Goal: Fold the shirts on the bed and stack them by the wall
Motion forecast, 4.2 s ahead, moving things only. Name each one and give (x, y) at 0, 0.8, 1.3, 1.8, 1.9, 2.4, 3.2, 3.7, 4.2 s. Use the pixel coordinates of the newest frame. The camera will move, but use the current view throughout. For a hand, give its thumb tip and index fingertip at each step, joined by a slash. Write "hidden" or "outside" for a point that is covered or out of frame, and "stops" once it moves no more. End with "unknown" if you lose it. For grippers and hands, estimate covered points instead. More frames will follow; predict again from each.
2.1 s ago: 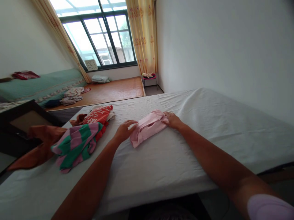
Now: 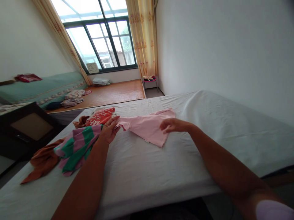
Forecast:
pink T-shirt: (149, 126) (152, 117) (152, 116) (155, 132) (155, 133) (156, 135) (156, 133) stops
left hand: (119, 121)/(118, 117) (119, 99)/(117, 95) (117, 118)/(118, 115) (129, 117)/(127, 118) (130, 116)/(128, 117) (137, 120)/(138, 121) (132, 116)/(137, 107) (127, 138)/(132, 132) (128, 156)/(132, 156)
right hand: (166, 132)/(163, 127) (179, 82)/(179, 85) (188, 107)/(185, 106) (172, 109)/(170, 108) (170, 108)/(169, 105) (169, 110)/(166, 109) (171, 102)/(170, 102) (178, 122)/(174, 120) (193, 141)/(187, 142)

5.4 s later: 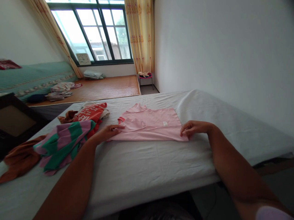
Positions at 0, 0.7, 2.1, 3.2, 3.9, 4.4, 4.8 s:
left hand: (123, 132)/(124, 129) (124, 128)/(124, 123) (125, 116)/(127, 115) (125, 118)/(126, 119) (120, 126)/(121, 129) (120, 120)/(122, 118) (122, 118)/(123, 115)
right hand: (184, 133)/(182, 135) (172, 129)/(171, 129) (170, 110)/(169, 106) (177, 118)/(174, 119) (180, 120)/(177, 122) (172, 116)/(169, 116) (171, 116)/(169, 117)

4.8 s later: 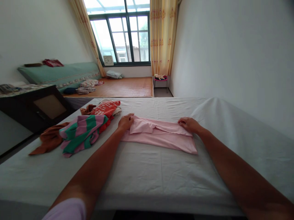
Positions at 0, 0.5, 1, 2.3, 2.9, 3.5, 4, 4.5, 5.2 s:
pink T-shirt: (158, 133) (159, 134) (160, 134) (159, 133) (160, 134) (141, 132) (136, 132) (139, 129) (139, 131)
left hand: (132, 118)/(133, 115) (146, 130)/(149, 128) unknown
right hand: (181, 124)/(179, 124) (172, 130)/(170, 129) (172, 127)/(171, 129) (169, 131)/(166, 124) (182, 134)/(185, 131) (144, 115)/(148, 115) (143, 118)/(142, 120) (135, 134)/(134, 128) (145, 125)/(146, 126)

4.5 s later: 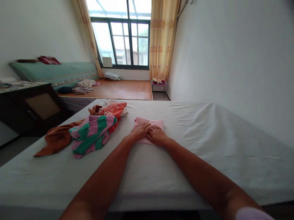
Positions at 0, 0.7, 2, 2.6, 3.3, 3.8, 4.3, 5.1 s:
pink T-shirt: (149, 130) (149, 131) (232, 126) stops
orange-red printed T-shirt: (113, 111) (113, 111) (113, 111) (113, 111) (166, 132) (170, 133) (174, 124) (172, 129)
left hand: (148, 127)/(151, 124) (143, 127)/(144, 122) (140, 127)/(141, 124) (116, 120)/(115, 118) (175, 132)/(176, 128) (158, 140)/(162, 138) (141, 110)/(139, 109) (139, 125)/(142, 121)
right hand: (146, 134)/(144, 129) (155, 126)/(156, 127) (200, 117)/(199, 115) (176, 131)/(172, 132) (178, 126)/(177, 126) (186, 120)/(183, 119) (196, 113)/(193, 111) (200, 117)/(200, 115)

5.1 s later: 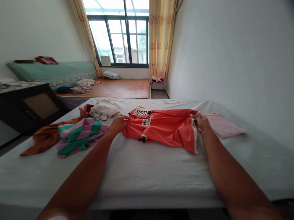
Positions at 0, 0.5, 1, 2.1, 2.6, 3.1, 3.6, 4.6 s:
orange-red printed T-shirt: (162, 128) (159, 128) (161, 132) (157, 124) (159, 121) (162, 116) (159, 129) (157, 121)
left hand: (127, 124)/(131, 120) (132, 129)/(133, 121) (123, 133)/(126, 131) (136, 93)/(133, 91) (139, 147)/(145, 143) (134, 127)/(139, 121) (117, 149)/(131, 145) (128, 123)/(128, 118)
right hand: (190, 116)/(191, 113) (176, 143)/(170, 137) (189, 130)/(188, 132) (179, 98)/(182, 97) (194, 138)/(186, 129) (203, 124)/(199, 122) (203, 144)/(198, 141) unknown

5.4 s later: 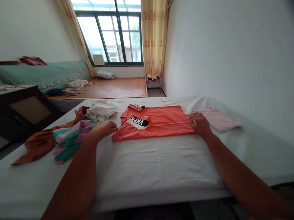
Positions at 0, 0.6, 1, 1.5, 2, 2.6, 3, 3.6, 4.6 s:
left hand: (123, 128)/(118, 132) (141, 130)/(139, 123) (132, 126)/(133, 121) (134, 128)/(137, 125) (127, 122)/(132, 118) (133, 129)/(137, 124) unknown
right hand: (189, 120)/(185, 117) (180, 128)/(178, 121) (176, 123)/(174, 118) (145, 120)/(145, 115) (141, 129)/(135, 127) (142, 111)/(138, 109) (139, 115)/(136, 113) (176, 110)/(174, 109) (137, 138)/(133, 133)

